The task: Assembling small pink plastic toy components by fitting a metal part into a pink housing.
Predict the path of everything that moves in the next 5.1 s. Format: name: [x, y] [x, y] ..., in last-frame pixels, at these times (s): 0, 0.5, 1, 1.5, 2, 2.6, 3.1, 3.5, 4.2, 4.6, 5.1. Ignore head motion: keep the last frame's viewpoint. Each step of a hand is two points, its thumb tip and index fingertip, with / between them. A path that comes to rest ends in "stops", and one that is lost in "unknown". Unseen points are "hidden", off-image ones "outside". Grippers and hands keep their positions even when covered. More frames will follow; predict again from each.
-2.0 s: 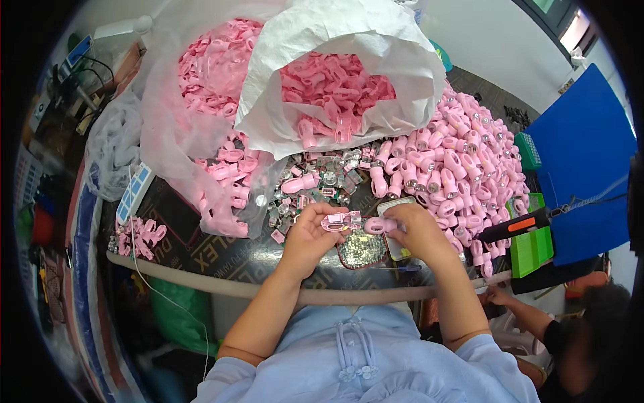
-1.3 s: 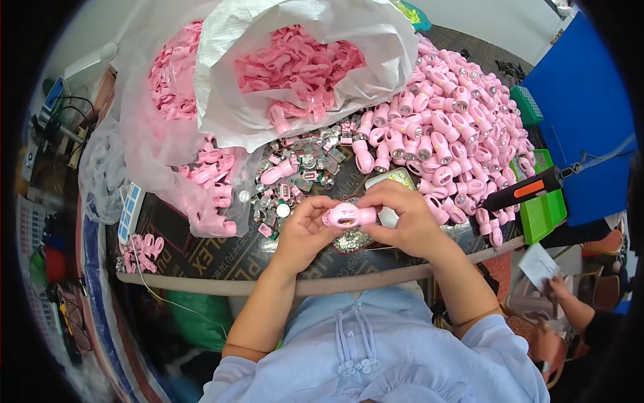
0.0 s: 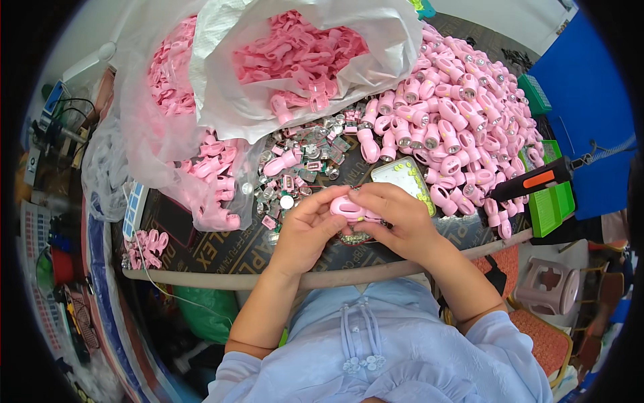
pink housing half with fitted metal module: [353, 214] [363, 215] [377, 203] [379, 205] [384, 200] [371, 208] [369, 207] [370, 209] [371, 210] [373, 216] [361, 205]
pink plastic cover half: [353, 208] [363, 210] [377, 198] [379, 199] [385, 195] [371, 202] [369, 201] [371, 203] [372, 205] [373, 210] [360, 201]
left hand: [340, 219]/[343, 187] [351, 225]/[349, 190] [351, 217]/[350, 213] [351, 206]/[355, 200] [348, 205]/[348, 197] [346, 207]/[345, 201] [342, 203]/[339, 192] [343, 209]/[341, 200] [360, 218]/[359, 191] [363, 225]/[364, 196] [352, 195]/[356, 207]
right hand: [361, 225]/[355, 195] [370, 228]/[364, 197] [378, 217]/[378, 185] [379, 216]/[377, 186] [387, 211]/[385, 186] [373, 218]/[371, 190] [371, 218]/[371, 189] [370, 220]/[370, 190] [373, 217]/[373, 193] [374, 225]/[375, 200] [370, 184]/[370, 198]

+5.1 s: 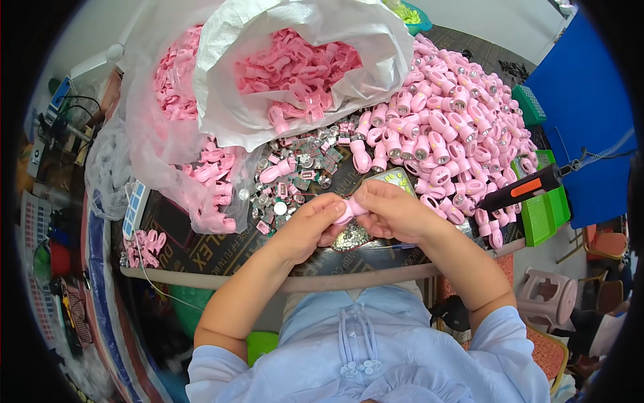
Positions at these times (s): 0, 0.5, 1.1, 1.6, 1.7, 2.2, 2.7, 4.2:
pink housing half with fitted metal module: [350, 213] [453, 113] hidden hidden hidden hidden hidden hidden
pink plastic cover half: [349, 209] [453, 110] hidden hidden hidden hidden hidden hidden
dark phone with red case: [171, 221] [171, 221] [179, 225] [162, 212] [161, 203] [152, 203] [149, 211] [149, 211]
pink plastic housing half: [278, 170] [278, 170] [278, 170] [278, 170] [278, 170] [278, 170] [284, 166] [303, 188]
left hand: [342, 203]/[346, 215] [296, 218]/[287, 187] [179, 201]/[156, 194] [166, 197]/[158, 176] [166, 196]/[159, 173] [161, 209]/[146, 199] [287, 192]/[284, 167] [208, 179]/[208, 168]
right hand: [359, 193]/[359, 206] [438, 120]/[449, 105] [390, 166]/[391, 150] [405, 183]/[403, 166] [400, 187]/[398, 170] [393, 201]/[389, 184] [359, 216]/[356, 201] [346, 201]/[346, 184]

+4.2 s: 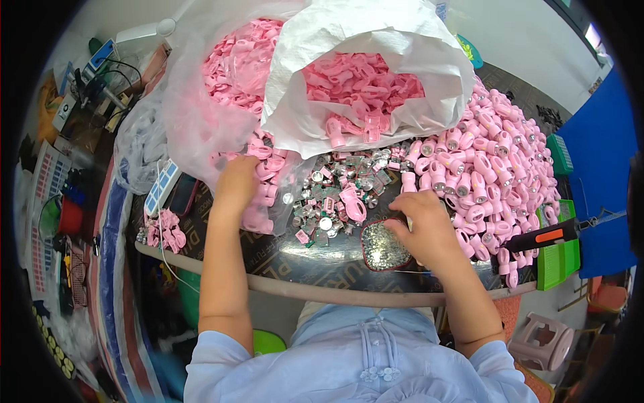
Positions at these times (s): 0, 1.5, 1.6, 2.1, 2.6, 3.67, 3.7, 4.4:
pink plastic housing half: [353, 204] [329, 182] [330, 182] [339, 189] [377, 228] [387, 243] [390, 245] [395, 252]
small circuit module with metal reflector: hidden hidden hidden [393, 186] [396, 178] [394, 221] [395, 221] [406, 227]
left hand: [251, 174]/[253, 163] [327, 186]/[327, 172] [327, 187]/[328, 173] [343, 201]/[340, 176] [380, 233]/[386, 228] [384, 252]/[386, 233] [386, 254]/[387, 234] [394, 251]/[394, 225]
right hand: [391, 224]/[395, 207] [402, 182]/[395, 173] [396, 190]/[388, 183] [400, 191]/[388, 180] [397, 197]/[399, 180] [397, 229]/[392, 214] [398, 228]/[394, 211] [414, 229]/[407, 214]

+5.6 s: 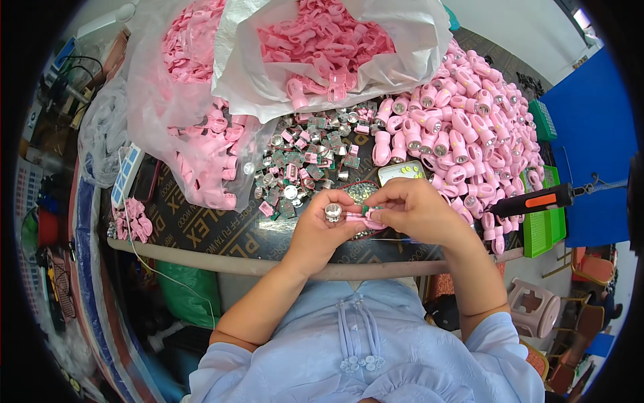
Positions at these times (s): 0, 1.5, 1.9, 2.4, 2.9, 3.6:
pink plastic housing half: [362, 221] [342, 208] [347, 211] [344, 208] [334, 218] [343, 213]
small circuit module with metal reflector: [366, 211] [342, 199] [356, 204] [356, 205] [352, 211] [350, 211]
left hand: [361, 226]/[352, 202] [345, 206]/[351, 193] [345, 217]/[352, 191] stops
right hand: [375, 219]/[370, 208] [370, 219]/[371, 202] [372, 200]/[365, 201] [369, 209]/[369, 206] [374, 206]/[374, 205] [362, 212]/[366, 208]

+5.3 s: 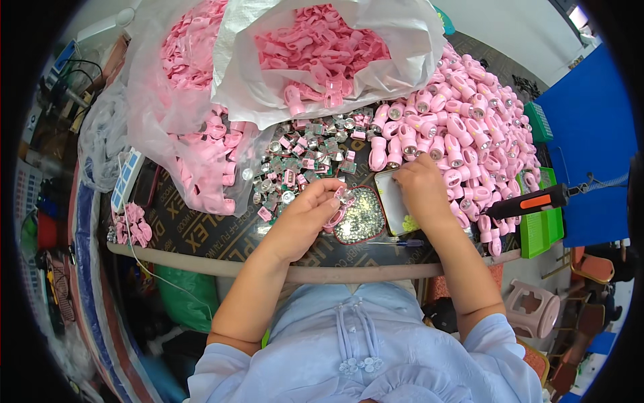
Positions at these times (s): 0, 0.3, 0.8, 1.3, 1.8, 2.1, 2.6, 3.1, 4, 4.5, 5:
pink plastic housing half: [337, 210] [340, 199] [350, 207] [351, 204] [349, 195] [343, 188] [337, 185] [336, 188] [334, 182] [340, 196] [343, 194]
small circuit module with metal reflector: [342, 199] [344, 195] [355, 202] [355, 199] [356, 190] [348, 183] [343, 182] [342, 184] [339, 180] hidden hidden
pink plastic cover half: [334, 93] [334, 93] [334, 93] [334, 93] [334, 93] [334, 93] [334, 93] [336, 90] [348, 120] [340, 190] [344, 188]
tiny yellow switch button: hidden [386, 186] [359, 209] hidden hidden hidden hidden hidden hidden hidden hidden
left hand: [337, 202]/[345, 187] [340, 206]/[342, 185] [352, 202]/[355, 196] [349, 199]/[352, 194] [341, 190]/[346, 184] [335, 186]/[340, 178] [331, 187]/[331, 177] [329, 190]/[329, 181] [336, 198]/[331, 170] [342, 207]/[336, 173] [342, 205]/[341, 174]
right hand: [403, 178]/[400, 179] [394, 190]/[390, 185] [366, 213]/[366, 207] [363, 212]/[361, 204] [368, 215]/[353, 198] [364, 218]/[349, 192] [365, 118]/[360, 100] [330, 95]/[339, 86] [357, 136]/[356, 115] [357, 202]/[346, 177] [360, 202]/[350, 175]

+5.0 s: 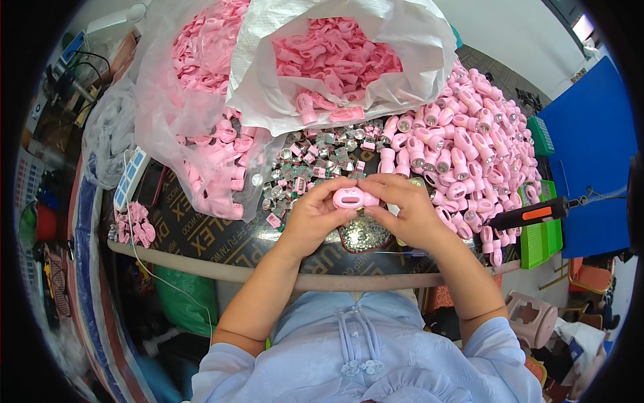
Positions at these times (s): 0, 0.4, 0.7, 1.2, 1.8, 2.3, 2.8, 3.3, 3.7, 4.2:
pink plastic housing half: [354, 204] [357, 206] [362, 209] [367, 208] [366, 211] [368, 215] [359, 209] stops
pink plastic cover half: [355, 197] [358, 200] [364, 203] [368, 201] [367, 205] [368, 209] [360, 202] [363, 203] stops
left hand: [352, 214]/[352, 183] [353, 212]/[354, 183] [358, 217]/[362, 185] [353, 211]/[359, 180] [345, 210]/[362, 190] [346, 215]/[361, 193] [348, 216]/[353, 183] [353, 217]/[357, 183] [351, 211]/[354, 180] [349, 215]/[354, 192]
right hand: [371, 212]/[362, 185] [367, 218]/[366, 189] [369, 220]/[370, 189] [371, 221]/[373, 190] [370, 221]/[372, 191] [371, 222]/[374, 190] [380, 213]/[373, 192] [369, 225]/[372, 194] stops

